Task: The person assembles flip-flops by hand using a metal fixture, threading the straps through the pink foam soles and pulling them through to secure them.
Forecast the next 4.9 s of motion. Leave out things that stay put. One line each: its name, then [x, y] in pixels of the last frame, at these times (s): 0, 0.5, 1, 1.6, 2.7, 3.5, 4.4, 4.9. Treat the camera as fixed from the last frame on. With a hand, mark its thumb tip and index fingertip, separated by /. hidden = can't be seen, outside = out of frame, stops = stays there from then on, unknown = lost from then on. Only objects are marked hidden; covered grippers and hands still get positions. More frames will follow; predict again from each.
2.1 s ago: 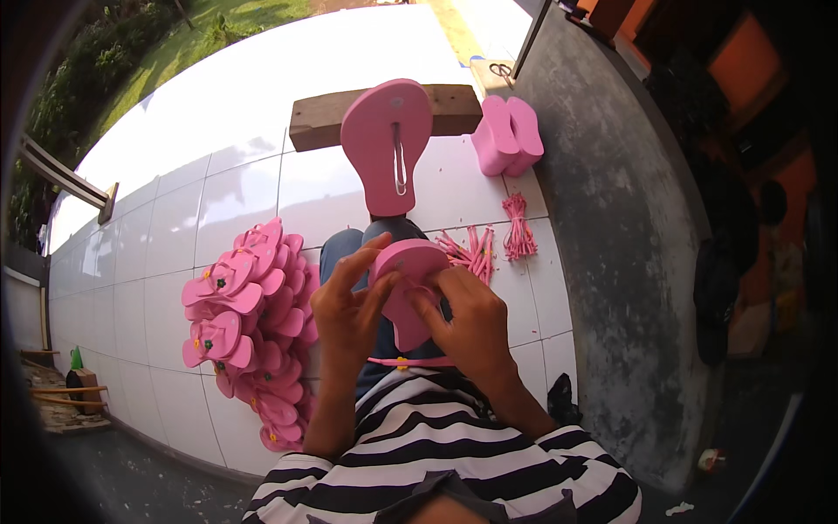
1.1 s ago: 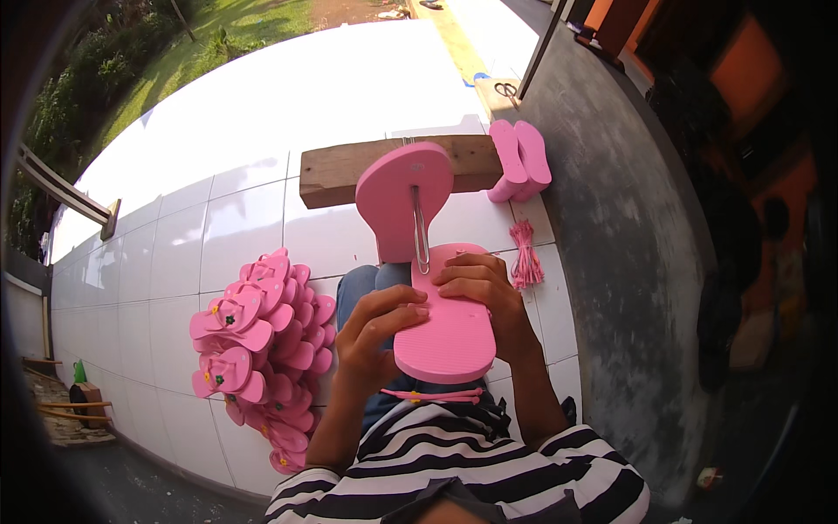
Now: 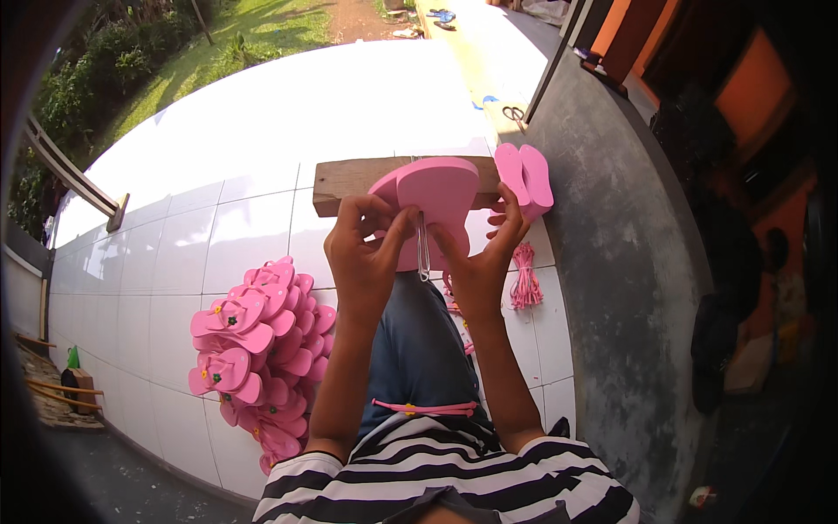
pink foam flip-flop sole: [437, 210] [432, 222] [432, 222] [432, 222] [433, 219] [440, 235] [438, 269] [455, 319]
pink strap with green flower: hidden [441, 310] [429, 290] [441, 324] [434, 307] [427, 324] [434, 363] [427, 373]
left hand: [407, 206]/[392, 205] [446, 328]/[435, 320] [374, 331]/[384, 307] [419, 314]/[421, 326] [419, 210]/[411, 183] [419, 229]/[420, 207] [426, 241]/[449, 245] [461, 314]/[454, 292]
right hand: [432, 224]/[500, 183] [446, 351]/[443, 338] [474, 318]/[474, 304] [431, 312]/[429, 298] [422, 267]/[421, 257] [448, 239]/[455, 213] [423, 259]/[424, 225] [429, 315]/[432, 274]

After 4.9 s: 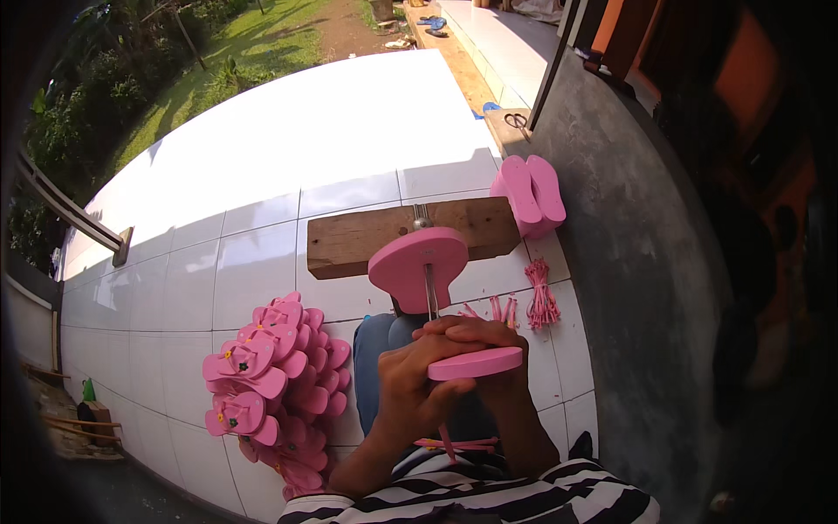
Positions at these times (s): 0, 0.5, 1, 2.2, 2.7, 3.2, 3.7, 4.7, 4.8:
pink foam flip-flop sole: [473, 367] [459, 396] [425, 403] [417, 357] [417, 250] [403, 263] [402, 268] [400, 278] [400, 278]
pink strap with green flower: [445, 435] [467, 457] [476, 456] hidden [404, 391] [414, 385] [413, 387] [458, 349] [455, 349]
left hand: [479, 379]/[471, 347] [449, 379]/[449, 374] [406, 352]/[401, 335] [444, 369]/[401, 353] [437, 252]/[381, 206] [410, 245]/[381, 212] [408, 244]/[382, 218] [491, 397]/[502, 376] [488, 389]/[495, 375]
right hand: [445, 372]/[445, 328] [448, 386]/[470, 349] [424, 411]/[432, 408] [448, 348]/[461, 336] [432, 280]/[434, 272] [422, 275]/[435, 255] [432, 268]/[436, 254] [503, 386]/[507, 374] [504, 382]/[509, 371]

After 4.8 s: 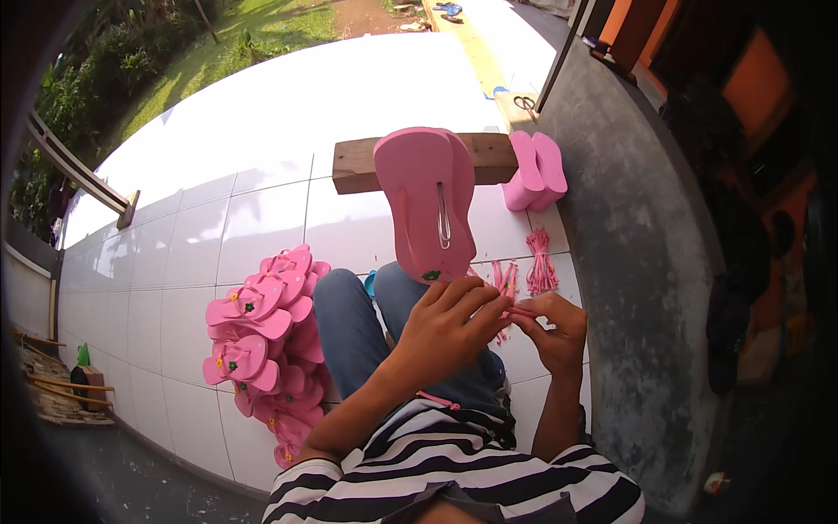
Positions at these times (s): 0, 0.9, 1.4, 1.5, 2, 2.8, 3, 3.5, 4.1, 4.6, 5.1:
pink foam flip-flop sole: [422, 202] [430, 201] [437, 203] [436, 203] [435, 205] [439, 217] [435, 217] [443, 257] [453, 337] [470, 313] [540, 334]
pink strap with yellow flower: [437, 400] [437, 400] [437, 400] [437, 400] [437, 400] [437, 400] [437, 400] [437, 400] [437, 400] [437, 400] [464, 403]
pink strap with green flower: [469, 278] [460, 252] [457, 255] [455, 256] [452, 260] [460, 266] [453, 280] hidden hidden [492, 335] [540, 338]
left hand: [499, 319]/[507, 300] [396, 185]/[357, 147] [440, 183]/[417, 150] [443, 185]/[418, 152] [440, 174]/[416, 146] [441, 197]/[412, 181] [432, 186]/[409, 172] [443, 245]/[409, 236] [457, 317]/[446, 303] [428, 277]/[432, 268] [457, 407]/[469, 400]
right hand: [513, 316]/[518, 303] [485, 221]/[460, 233] [472, 243]/[459, 254] [465, 248]/[451, 254] [457, 244]/[442, 249] [473, 236]/[473, 213] [463, 205]/[448, 180] [468, 242]/[446, 239] [470, 336]/[470, 317] [501, 341]/[494, 339] [514, 359]/[533, 350]

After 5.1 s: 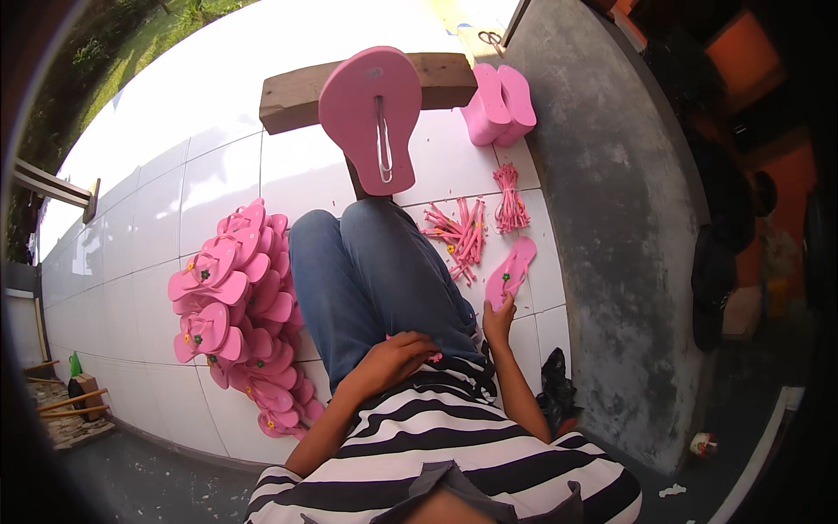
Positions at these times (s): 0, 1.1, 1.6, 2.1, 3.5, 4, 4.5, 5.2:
pink foam flip-flop sole: [371, 119] [371, 119] [371, 119] [371, 119] [374, 144] [384, 190] [394, 287] [388, 248]
pink strap with yellow flower: [429, 355] [391, 278] [387, 253] [412, 218] [426, 174] [408, 243] [398, 279] [387, 315]
left hand: [424, 359]/[436, 350] [341, 329]/[353, 308] [382, 245]/[382, 239] [383, 234]/[391, 218] [395, 138]/[388, 113] [403, 187]/[386, 164] [388, 263]/[376, 240] [359, 268]/[325, 256]
right hand: [485, 300]/[504, 289] [375, 259]/[356, 258] [418, 286]/[421, 258] [411, 201]/[407, 190] [439, 149]/[443, 124] [412, 179]/[372, 162] [403, 279]/[421, 256] [400, 247]/[366, 255]

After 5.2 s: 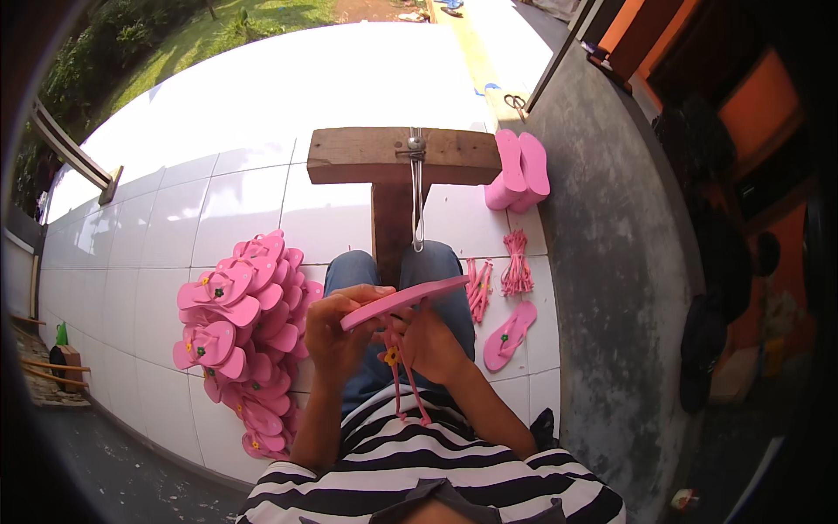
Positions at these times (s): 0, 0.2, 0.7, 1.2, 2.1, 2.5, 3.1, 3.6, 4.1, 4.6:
pink foam flip-flop sole: [405, 301] [442, 278] [435, 279] [449, 251] [433, 183] stops
pink strap with yellow flower: [395, 362] [405, 347] [415, 327] [428, 300] [420, 284] [433, 287] [419, 296] [409, 294] [424, 285] [423, 280]
left hand: [379, 316]/[351, 301] [375, 311]/[351, 292] [406, 283]/[394, 261] [417, 255]/[407, 233] [415, 315]/[413, 305] [400, 330]/[400, 324] [404, 296]/[407, 288] [397, 291]/[396, 280] [382, 152]/[378, 133] [420, 151]/[409, 144]
right hand: [415, 302]/[384, 305] [490, 277]/[471, 260] [423, 286]/[445, 257] [439, 262]/[462, 222] [411, 310]/[415, 299] [436, 313]/[435, 307] [413, 302]/[408, 278] [409, 284]/[412, 275] [427, 254]/[431, 241] [425, 256]/[431, 245]

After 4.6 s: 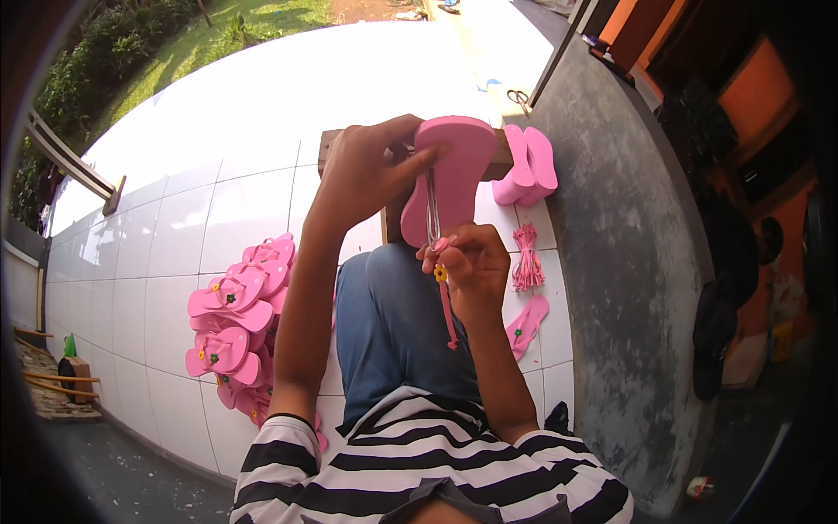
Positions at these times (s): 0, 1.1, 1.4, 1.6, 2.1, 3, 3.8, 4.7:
pink foam flip-flop sole: [446, 181] [456, 209] [453, 232] [468, 292] [426, 328] [405, 288] [419, 179] [413, 189]
pink strap with yellow flower: [443, 279] [450, 296] [426, 326] [414, 396] [401, 361] [406, 343] [402, 291] [475, 300]
left hand: [434, 150]/[422, 143] [443, 198]/[452, 183] [457, 210]/[463, 197] [478, 295]/[466, 275] [421, 283]/[414, 274] [431, 310]/[390, 289] [443, 182]/[394, 136] [451, 306]/[450, 299]
right hand: [445, 254]/[450, 243] [451, 229]/[451, 156] [438, 224]/[431, 193] [450, 299]/[450, 256] [411, 330]/[429, 322] [436, 287]/[439, 260] [448, 205]/[456, 202] [483, 299]/[478, 294]

